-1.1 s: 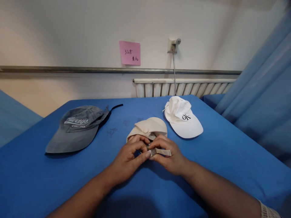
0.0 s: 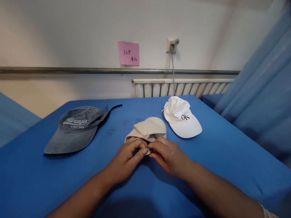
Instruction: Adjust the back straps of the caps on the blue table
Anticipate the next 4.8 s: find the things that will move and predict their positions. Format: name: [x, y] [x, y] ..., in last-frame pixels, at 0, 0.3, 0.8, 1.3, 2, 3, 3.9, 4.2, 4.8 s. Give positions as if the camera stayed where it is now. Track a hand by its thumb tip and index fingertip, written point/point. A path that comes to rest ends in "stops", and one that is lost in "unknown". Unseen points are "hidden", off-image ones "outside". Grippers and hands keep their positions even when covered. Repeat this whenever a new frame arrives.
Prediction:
left hand: [148, 149]/[145, 157] [147, 153]/[151, 151] [144, 148]/[145, 142] [150, 150]/[149, 155] [150, 146]/[148, 151] [150, 151]/[149, 138] [156, 160]/[157, 158] [150, 152]/[150, 144] [146, 153]/[147, 149]
right hand: [152, 156]/[147, 152] [150, 156]/[151, 152] [150, 146]/[153, 145] [147, 156]/[152, 148] [149, 146]/[150, 144] [152, 149]/[152, 140] [151, 148]/[155, 147] [160, 135]/[162, 136] [149, 156]/[150, 152]

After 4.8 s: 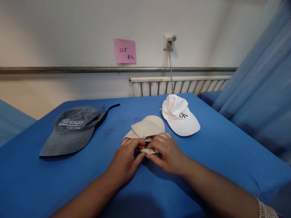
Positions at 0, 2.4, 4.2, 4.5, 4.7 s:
beige baseball cap: [145, 129] [142, 126] hidden [63, 125] [63, 125]
left hand: [144, 152]/[145, 149] [126, 136]/[132, 131] unknown
right hand: [146, 156]/[148, 152] [159, 129]/[156, 127] [156, 134]/[156, 132] [174, 119]/[176, 114] [179, 116]/[177, 117]

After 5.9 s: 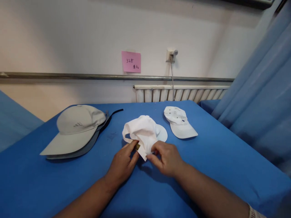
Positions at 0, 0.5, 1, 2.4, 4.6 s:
white cap with black CK logo: [145, 133] [148, 133] [148, 135] [149, 135] [136, 151]
left hand: [138, 152]/[139, 141] [141, 156]/[142, 146] [143, 157]/[144, 157] [143, 157]/[142, 158] [121, 133]/[132, 134]
right hand: [149, 154]/[153, 154] [151, 154]/[155, 160] [146, 160]/[149, 160] [144, 165]/[145, 158] [155, 142]/[151, 141]

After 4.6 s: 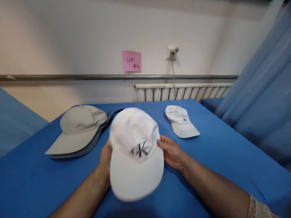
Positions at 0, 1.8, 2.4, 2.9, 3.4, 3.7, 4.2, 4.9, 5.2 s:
white cap with black CK logo: [136, 151] [74, 122] stops
pale blue-white cap with dark eyelets: [181, 121] [180, 117] [176, 118] [149, 126] [153, 128] [155, 133] [157, 133] [158, 130] [159, 132]
right hand: [156, 142]/[152, 140] [173, 130]/[176, 122] [186, 133]/[181, 121] [178, 124]/[177, 121] [180, 124]/[179, 121] [180, 124]/[180, 122] [175, 129]/[176, 126] [149, 137]/[149, 140] [144, 144]/[145, 143]

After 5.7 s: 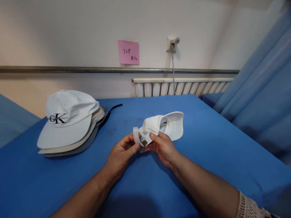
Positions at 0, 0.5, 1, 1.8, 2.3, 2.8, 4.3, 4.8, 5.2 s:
pale blue-white cap with dark eyelets: [160, 127] [160, 129] [160, 130] [159, 128] [160, 130] [159, 130] [159, 129] [157, 132] [155, 133]
left hand: [141, 143]/[140, 142] [144, 147]/[144, 146] [146, 147]/[144, 150] [144, 149]/[143, 155] [142, 149]/[142, 156] [139, 148]/[137, 156] [142, 145]/[144, 144] [144, 159]/[146, 161] [139, 145]/[133, 133]
right hand: [149, 133]/[146, 135] [150, 134]/[149, 135] [148, 138]/[148, 140] [145, 148]/[139, 145] [143, 153]/[140, 150] [143, 153]/[139, 148] [146, 143]/[144, 145] [158, 129]/[155, 130] [153, 140]/[148, 139]

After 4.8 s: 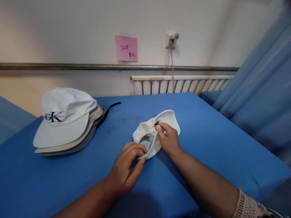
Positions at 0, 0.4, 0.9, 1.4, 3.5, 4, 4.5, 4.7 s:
pale blue-white cap with dark eyelets: [155, 130] [153, 132] [148, 136] [165, 114] [49, 104] [51, 110] [53, 115] [53, 115]
left hand: [142, 158]/[144, 159] [136, 143]/[131, 131] [125, 135]/[127, 132] [127, 132]/[124, 130] [17, 118]/[27, 106] unknown
right hand: [156, 127]/[153, 128] [150, 138]/[146, 137] [166, 124]/[171, 116] [186, 112]/[185, 110] [161, 128]/[160, 126] [159, 129]/[158, 128] [157, 130]/[156, 129] [155, 132]/[156, 133]

